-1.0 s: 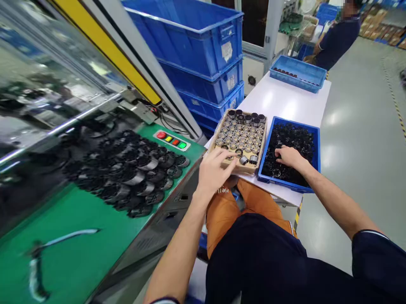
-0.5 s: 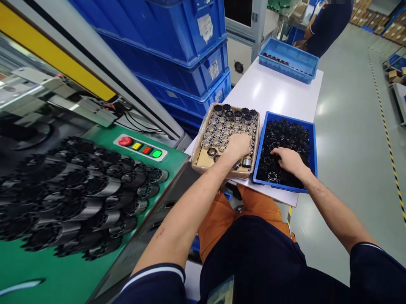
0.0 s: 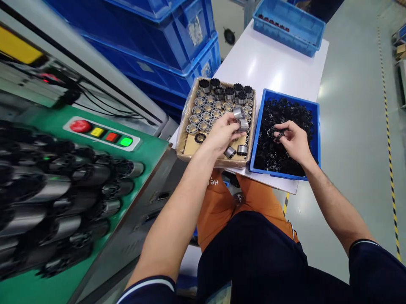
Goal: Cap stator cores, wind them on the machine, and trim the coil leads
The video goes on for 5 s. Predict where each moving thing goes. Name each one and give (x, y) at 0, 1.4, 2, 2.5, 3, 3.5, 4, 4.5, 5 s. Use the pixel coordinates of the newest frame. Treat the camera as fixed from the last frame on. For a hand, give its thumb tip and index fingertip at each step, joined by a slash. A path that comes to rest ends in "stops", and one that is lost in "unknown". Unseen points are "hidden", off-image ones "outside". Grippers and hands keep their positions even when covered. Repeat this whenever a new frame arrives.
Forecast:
steel stator core: (239, 113) (245, 126) (246, 126) (235, 123) (242, 127) (245, 128) (243, 129) hidden hidden
steel stator core: (243, 125) (246, 138) (245, 138) (242, 136) (243, 138) (244, 139) (243, 138) stops
black plastic end cap: (273, 133) (249, 125) (248, 125) (231, 124) hidden hidden hidden hidden hidden
black plastic end cap: hidden (261, 131) (265, 127) (252, 123) (247, 124) (249, 127) hidden hidden hidden
left hand: (241, 126)/(242, 119) (242, 116)/(252, 116) (247, 114)/(250, 113) (245, 117)/(241, 121) (236, 116)/(246, 118) (244, 118)/(252, 120) (255, 129)/(245, 115) (246, 125)/(247, 117) (249, 129)/(254, 135)
right hand: (275, 134)/(273, 129) (247, 135)/(245, 121) (254, 118)/(253, 114) (252, 125)/(249, 120) (246, 134)/(246, 123) (246, 137)/(247, 124) (269, 129)/(268, 124) (266, 154)/(262, 147) (253, 139)/(266, 130)

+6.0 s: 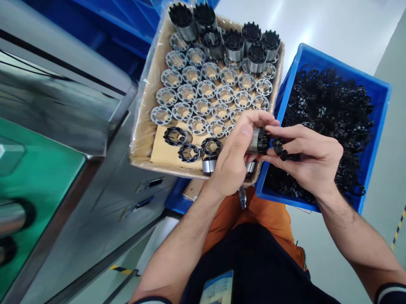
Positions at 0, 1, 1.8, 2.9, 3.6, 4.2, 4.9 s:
steel stator core: (255, 140) hidden (255, 131) (260, 142) (249, 144) (249, 145) hidden
steel stator core: hidden hidden hidden (238, 117) (238, 117) (242, 104) (254, 126)
steel stator core: hidden hidden hidden (232, 133) (234, 129) (236, 127) (249, 150)
black plastic end cap: (263, 141) (266, 142) (263, 132) (250, 143) hidden hidden hidden
black plastic end cap: (284, 149) (284, 151) (279, 136) (273, 143) hidden hidden hidden
right hand: (261, 159)/(270, 160) (270, 156)/(272, 162) (268, 152)/(273, 143) (259, 160)/(262, 139) (299, 145)/(297, 124) (298, 145)/(295, 132) (268, 146)/(261, 123)

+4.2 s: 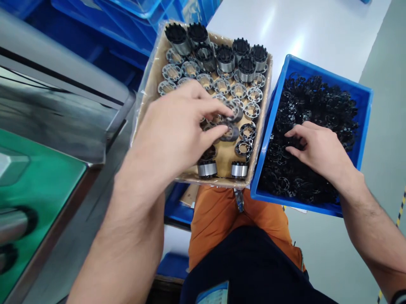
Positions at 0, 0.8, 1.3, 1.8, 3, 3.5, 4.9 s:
steel stator core: (234, 111) (243, 131) (251, 139) (248, 145) (247, 134) (251, 142) hidden
steel stator core: (230, 132) (241, 153) (243, 159) (245, 164) (244, 156) (246, 161) (217, 139)
black plastic end cap: hidden (252, 137) (258, 141) (256, 146) hidden hidden hidden
black plastic end cap: hidden (271, 134) (276, 137) (274, 141) (258, 136) (259, 142) hidden
left hand: (234, 130)/(232, 117) (235, 111)/(264, 107) (246, 116)/(272, 123) (243, 122)/(266, 120) (241, 112)/(259, 128) (247, 121)/(265, 127) (203, 91)/(238, 130)
right hand: (291, 147)/(287, 135) (257, 149)/(252, 128) (256, 149)/(257, 132) (253, 157)/(255, 137) (250, 158)/(258, 126) (249, 160)/(254, 133) (283, 159)/(280, 155)

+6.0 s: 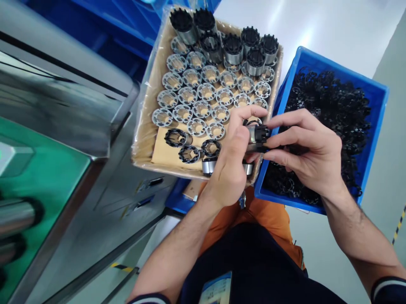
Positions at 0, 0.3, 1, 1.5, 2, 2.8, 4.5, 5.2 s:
steel stator core: (252, 134) (253, 135) (254, 139) (239, 131) (265, 136) (199, 110) hidden hidden
steel stator core: hidden hidden hidden hidden hidden (221, 115) (227, 125) (227, 129)
steel stator core: hidden hidden (216, 132) (216, 132) (216, 132) (216, 132) (222, 150) (227, 156)
black plastic end cap: (262, 134) (262, 135) (263, 139) (249, 135) hidden hidden hidden hidden
black plastic end cap: (289, 149) (287, 147) (284, 146) (279, 136) (279, 136) hidden hidden hidden
left hand: (245, 124)/(266, 117) (248, 128)/(265, 117) (251, 122)/(270, 122) (250, 103)/(250, 114) (263, 115)/(276, 125) (223, 122)/(219, 103) (231, 100)/(233, 98) (206, 80)/(240, 123)
right hand: (254, 159)/(256, 152) (256, 152)/(259, 148) (257, 155)/(258, 134) (279, 142)/(263, 119) (260, 155)/(280, 131) (288, 131)/(287, 109) (279, 142)/(275, 130) (293, 155)/(283, 155)

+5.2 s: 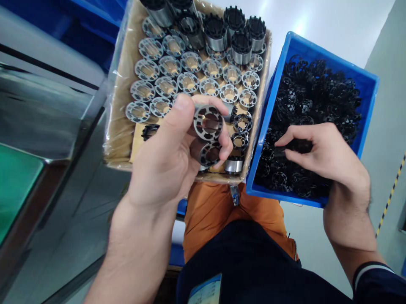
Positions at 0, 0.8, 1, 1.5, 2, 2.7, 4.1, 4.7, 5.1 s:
steel stator core: (207, 122) (245, 147) (236, 146) (242, 137) (244, 141) (243, 144) (232, 134) (245, 147) (193, 113)
steel stator core: (208, 153) (240, 169) (240, 167) (241, 161) (241, 164) (239, 167) (230, 164) (240, 170) (210, 150)
black plastic end cap: (282, 151) (288, 133) (263, 133) (254, 137) (255, 141) (254, 145) hidden hidden hidden
black plastic end cap: (301, 146) (310, 138) (281, 130) (276, 149) (276, 154) (279, 153) (266, 139) (256, 148) hidden
left hand: (174, 62)/(223, 116) (245, 132)/(260, 137) (251, 144)/(252, 139) (235, 118)/(253, 112) (237, 132)/(256, 115) (237, 127)/(263, 126) (226, 114)/(244, 122) (244, 132)/(263, 129) (224, 126)/(209, 101)
right hand: (285, 150)/(274, 151) (289, 134)/(282, 127) (269, 143)/(262, 126) (251, 152)/(247, 126) (247, 168)/(250, 133) (246, 172)/(252, 137) (256, 169)/(263, 120) (248, 173)/(252, 136) (286, 123)/(298, 94)

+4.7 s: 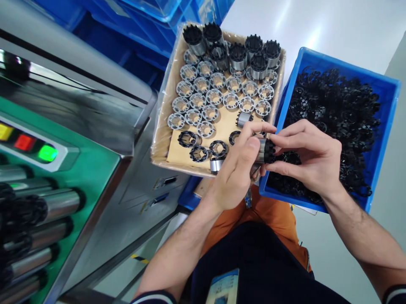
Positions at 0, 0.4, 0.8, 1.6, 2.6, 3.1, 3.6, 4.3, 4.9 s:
steel stator core: (260, 150) (218, 122) (233, 117) (226, 120) stops
steel stator core: (255, 171) (231, 152) (209, 135) (233, 150) (247, 135) (254, 142) (254, 139) stops
black plastic end cap: hidden hidden hidden hidden (259, 136) (261, 142) (262, 147) hidden hidden
black plastic end cap: hidden hidden hidden hidden (274, 137) (274, 142) (277, 150) (278, 136) (265, 136)
left hand: (260, 138)/(276, 135) (243, 132)/(231, 112) (270, 112)/(246, 90) (256, 140)/(256, 126) (241, 122)/(260, 128) (248, 127)/(269, 125) unknown
right hand: (262, 173)/(266, 141) (297, 130)/(308, 105) (341, 133)/(347, 126) (338, 132)/(332, 125) (259, 133)/(253, 127) (263, 137)/(255, 135) (266, 140)/(254, 138) (267, 131)/(281, 126) (260, 132)/(265, 124)

